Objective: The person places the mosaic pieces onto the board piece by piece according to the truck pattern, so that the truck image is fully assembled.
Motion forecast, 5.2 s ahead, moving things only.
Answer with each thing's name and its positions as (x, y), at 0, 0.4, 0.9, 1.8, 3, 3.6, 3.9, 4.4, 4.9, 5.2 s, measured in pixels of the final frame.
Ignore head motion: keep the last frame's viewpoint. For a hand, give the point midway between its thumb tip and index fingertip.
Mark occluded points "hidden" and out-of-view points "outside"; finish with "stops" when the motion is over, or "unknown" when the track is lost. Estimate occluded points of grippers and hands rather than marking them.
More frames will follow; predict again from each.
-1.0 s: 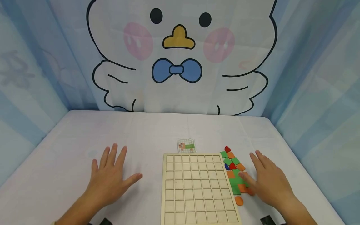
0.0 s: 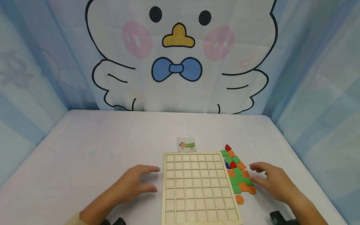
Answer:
left hand: (161, 178) (167, 184) stops
right hand: (249, 172) (250, 176) (248, 177) (249, 177) (249, 175) (250, 176) (249, 178) (250, 178) (248, 179) (243, 180)

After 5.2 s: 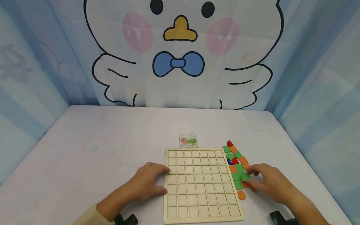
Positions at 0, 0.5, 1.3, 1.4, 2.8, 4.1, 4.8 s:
green square tile: (245, 177) (239, 181) (230, 186) stops
right hand: (245, 177) (238, 181) (231, 185) (230, 186) (232, 182) (244, 173) (244, 174)

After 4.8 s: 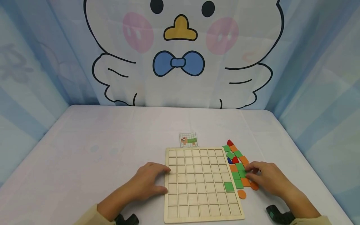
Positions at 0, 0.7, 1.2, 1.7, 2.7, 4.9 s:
green square tile: (242, 174) (242, 174) (243, 174) (243, 174) (240, 173) (220, 187)
right hand: (245, 173) (243, 173) (243, 174) (243, 174) (241, 174) (221, 187)

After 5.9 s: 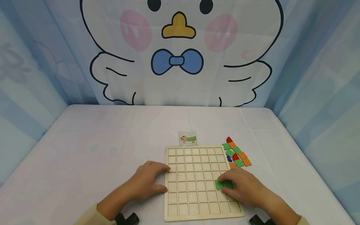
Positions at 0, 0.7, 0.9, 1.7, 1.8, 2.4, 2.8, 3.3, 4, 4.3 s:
green square tile: (239, 163) (239, 164) (240, 164) (241, 167) (241, 167) (242, 169) (242, 168) (234, 171) (222, 178) (218, 181)
right hand: (220, 185) (236, 168) (237, 168) (241, 167) (241, 167) (242, 169) (242, 168) (233, 170) (222, 178) (218, 180)

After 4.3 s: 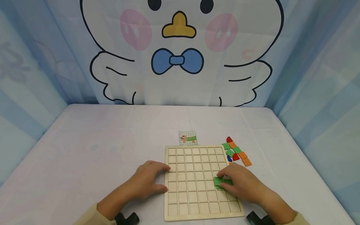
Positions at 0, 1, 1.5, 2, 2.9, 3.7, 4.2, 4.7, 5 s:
green square tile: (218, 181) (211, 184) stops
right hand: (218, 180) (211, 183) (212, 184) (211, 184) (209, 185) (225, 172) (234, 171) (235, 172) (237, 172)

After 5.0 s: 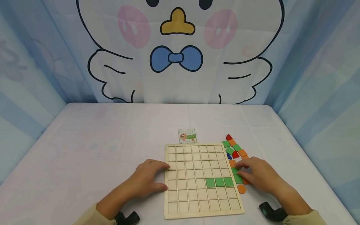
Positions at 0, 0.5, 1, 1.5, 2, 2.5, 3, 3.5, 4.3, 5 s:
green square tile: (236, 171) (240, 170) (242, 167) (243, 167) (242, 167) (242, 167) (233, 168) (222, 170) (210, 173) (203, 179)
right hand: (236, 170) (241, 169) (241, 166) (241, 166) (241, 166) (240, 165) (232, 167) (221, 168) (209, 171) (203, 177)

